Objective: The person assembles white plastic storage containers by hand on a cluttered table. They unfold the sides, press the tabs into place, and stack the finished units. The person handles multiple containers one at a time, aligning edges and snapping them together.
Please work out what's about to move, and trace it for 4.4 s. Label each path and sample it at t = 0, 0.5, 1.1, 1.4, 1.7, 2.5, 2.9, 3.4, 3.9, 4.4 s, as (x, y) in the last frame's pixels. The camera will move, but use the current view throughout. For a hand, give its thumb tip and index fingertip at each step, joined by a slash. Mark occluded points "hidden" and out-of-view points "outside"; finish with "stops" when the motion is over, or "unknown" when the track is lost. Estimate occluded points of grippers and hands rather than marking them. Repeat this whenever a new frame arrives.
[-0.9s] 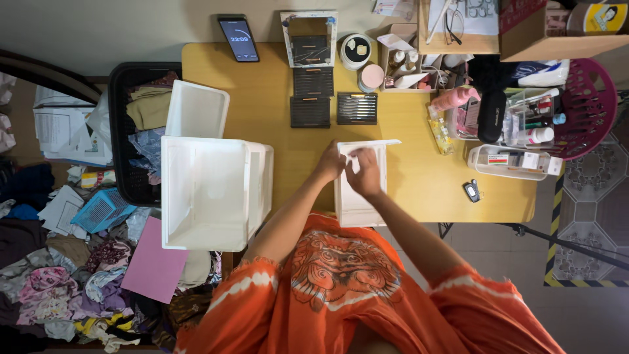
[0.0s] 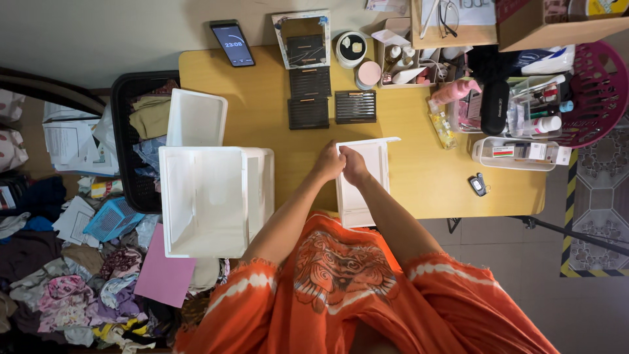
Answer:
small white plastic drawer: (364, 183) (364, 183) (368, 172) (368, 164) (368, 163) (370, 182) stops
left hand: (341, 154)/(337, 139) (348, 157)/(336, 136) (354, 193)/(344, 177) (353, 195)/(343, 190) (357, 198)/(351, 197) (328, 181)/(331, 163) (331, 187)/(322, 165) (328, 186)/(322, 167) (328, 187)/(322, 167) (336, 200)/(325, 170)
right hand: (339, 149)/(335, 148) (360, 168)/(360, 161) (402, 152)/(422, 131) (388, 129)/(388, 110) (388, 130)/(387, 125) (410, 200)/(413, 207) (403, 215)/(424, 204) (366, 175)/(367, 166) (366, 159)/(367, 159) (367, 168)/(363, 161)

